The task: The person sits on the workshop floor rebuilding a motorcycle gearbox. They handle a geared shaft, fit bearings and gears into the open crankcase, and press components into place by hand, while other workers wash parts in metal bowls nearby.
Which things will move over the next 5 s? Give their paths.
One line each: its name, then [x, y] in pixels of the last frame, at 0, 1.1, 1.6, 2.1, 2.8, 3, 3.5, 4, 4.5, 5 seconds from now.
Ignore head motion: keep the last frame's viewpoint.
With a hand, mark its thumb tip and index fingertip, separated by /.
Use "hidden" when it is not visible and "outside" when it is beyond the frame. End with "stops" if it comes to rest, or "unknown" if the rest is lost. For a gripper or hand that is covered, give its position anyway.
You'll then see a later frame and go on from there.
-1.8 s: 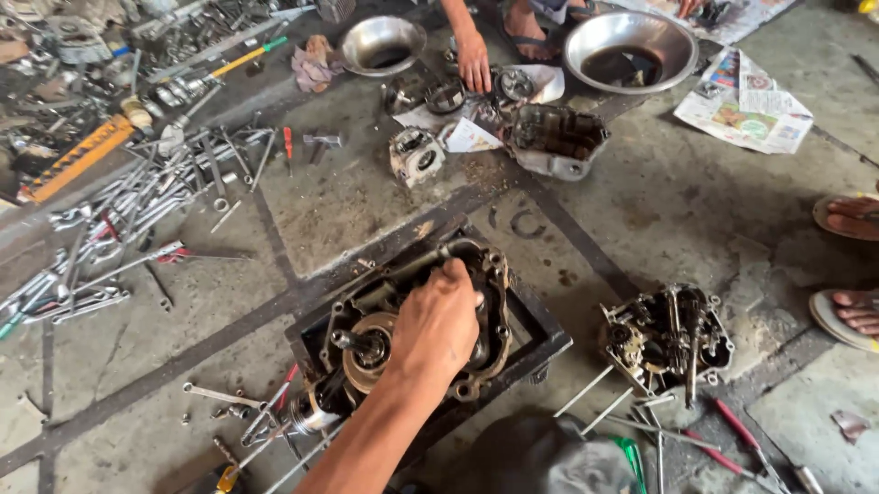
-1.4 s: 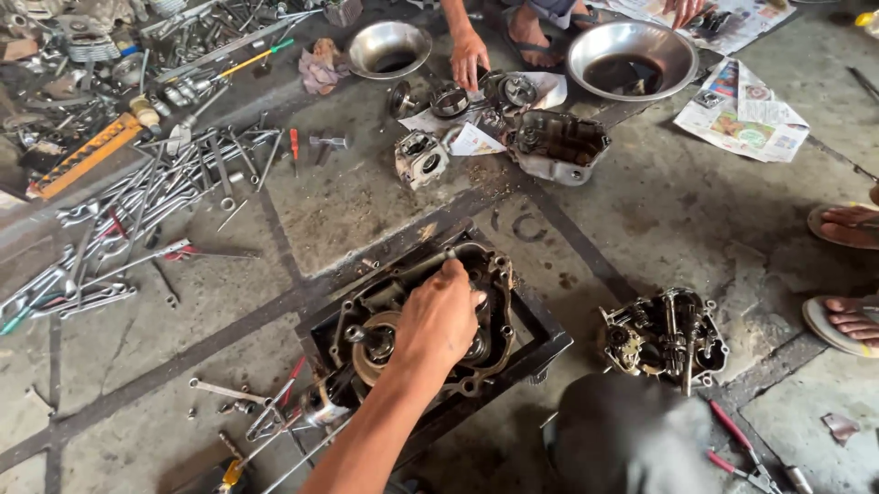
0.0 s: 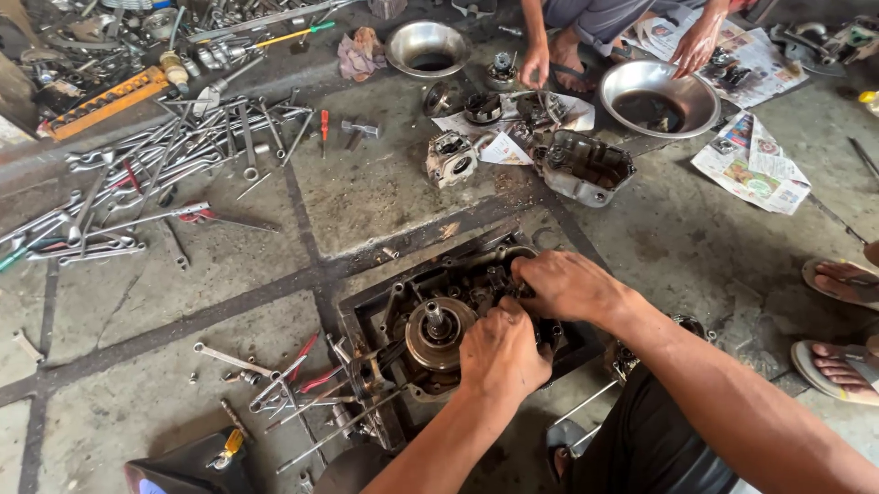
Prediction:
geared transmission shaft with bearing: [522, 288] [534, 295] [538, 305] [538, 306] [536, 311] [529, 300] [521, 303] [505, 295] [506, 284] [505, 284]
dark gear shift drum: hidden hidden hidden [542, 345] [533, 341] [504, 318] [474, 265] [475, 268] [474, 252] hidden
left hand: [547, 349]/[508, 320] [573, 340]/[523, 360] [569, 347]/[519, 370] [567, 350]/[515, 380] [556, 344]/[498, 361] [529, 315]/[478, 332] [484, 268]/[437, 290] [462, 280]/[443, 279] [483, 245]/[448, 253] [486, 255]/[464, 263]
right hand: [510, 303]/[528, 277] [530, 309]/[532, 282] [532, 315]/[537, 293] [534, 325]/[528, 309] [532, 313]/[518, 298] [535, 286]/[522, 273] [529, 292]/[523, 273] [492, 275]/[490, 280] [491, 259]/[497, 276] [494, 277]/[514, 288]

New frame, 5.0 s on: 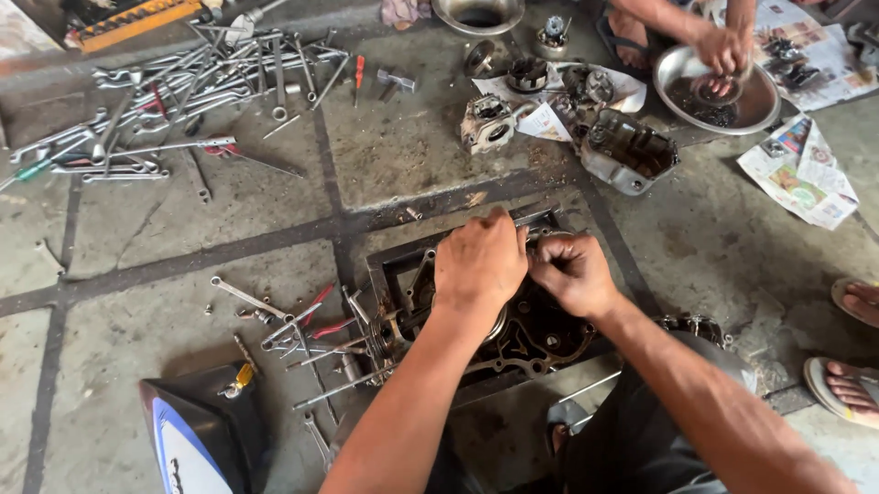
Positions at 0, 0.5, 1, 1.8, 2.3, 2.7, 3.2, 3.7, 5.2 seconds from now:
geared transmission shaft with bearing: [538, 261] [599, 247] [579, 279] [597, 282] [598, 286] [617, 275] [620, 257] [602, 288] [596, 295]
left hand: [524, 228]/[499, 233] [509, 251]/[506, 252] [530, 240]/[505, 229] [586, 310]/[569, 266] [569, 283]/[558, 318] [592, 284]/[570, 268] [598, 269]/[568, 264] [598, 292]/[576, 268] [600, 316]/[574, 276]
right hand: [527, 252]/[547, 266] [662, 181]/[660, 196] [647, 193]/[652, 211] [687, 215]/[688, 250] [695, 213]/[693, 247] [717, 210]/[713, 242] [708, 184]/[706, 215] [687, 211]/[691, 243] [694, 222]/[693, 255]

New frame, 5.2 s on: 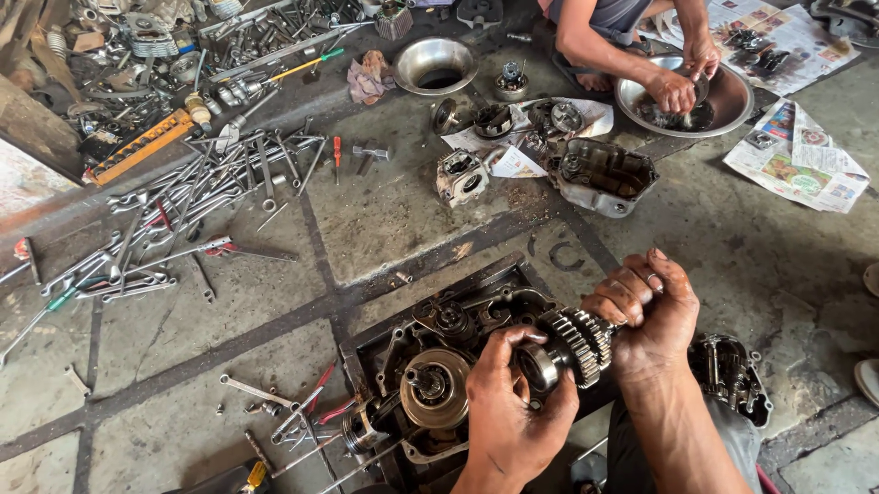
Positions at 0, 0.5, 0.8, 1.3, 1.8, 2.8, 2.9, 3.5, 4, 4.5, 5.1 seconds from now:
geared transmission shaft with bearing: [570, 349] [566, 350] [565, 351] [570, 343] [549, 376] [521, 374] [525, 376] [527, 380] [556, 391] [554, 383] [540, 358]
left hand: [572, 375]/[540, 335] [557, 359]/[549, 373] [564, 365]/[549, 361] [574, 367]/[534, 322] [576, 373]/[535, 339] [522, 357]/[491, 339] [524, 366]/[496, 350] [519, 349]/[503, 374] [518, 373]/[510, 331] [524, 366]/[504, 324] [543, 363]/[515, 319]
right hand: [656, 256]/[664, 288] [663, 259]/[665, 295] [665, 264]/[664, 298] [640, 263]/[643, 284] [573, 347]/[515, 341] [519, 423]/[505, 350] [528, 421]/[509, 351] [515, 414]/[510, 367] [558, 360]/[532, 359] [562, 368]/[529, 343] [530, 407]/[539, 301]

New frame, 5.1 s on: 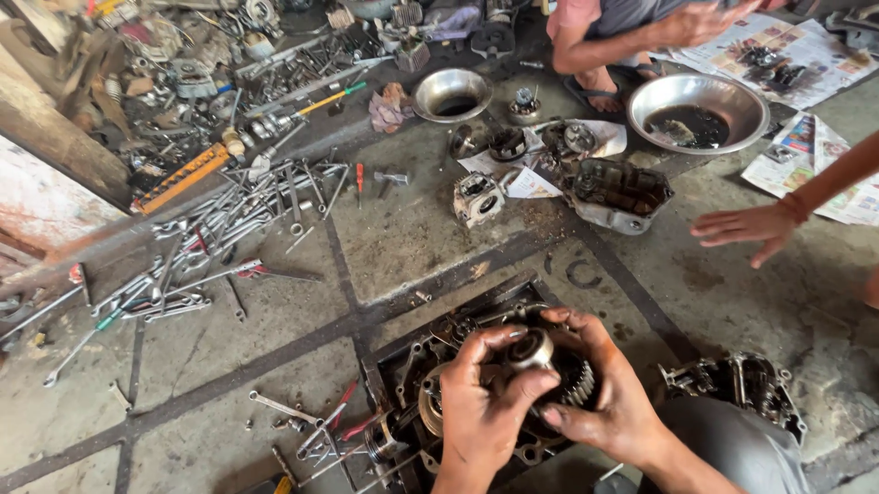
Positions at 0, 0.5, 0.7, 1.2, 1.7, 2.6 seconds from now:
geared transmission shaft with bearing: [552, 370] [553, 365] [553, 365] [553, 366] [554, 366] [559, 349]
left hand: [554, 374]/[527, 333] [544, 360]/[548, 340] [542, 360]/[538, 334] [528, 361]/[530, 350] [525, 362]/[533, 350] [521, 345]/[541, 315]
right hand: [543, 417]/[550, 316] [542, 408]/[565, 291] [541, 408]/[570, 286] [543, 410]/[572, 285] [548, 410]/[569, 287] [541, 375]/[576, 288]

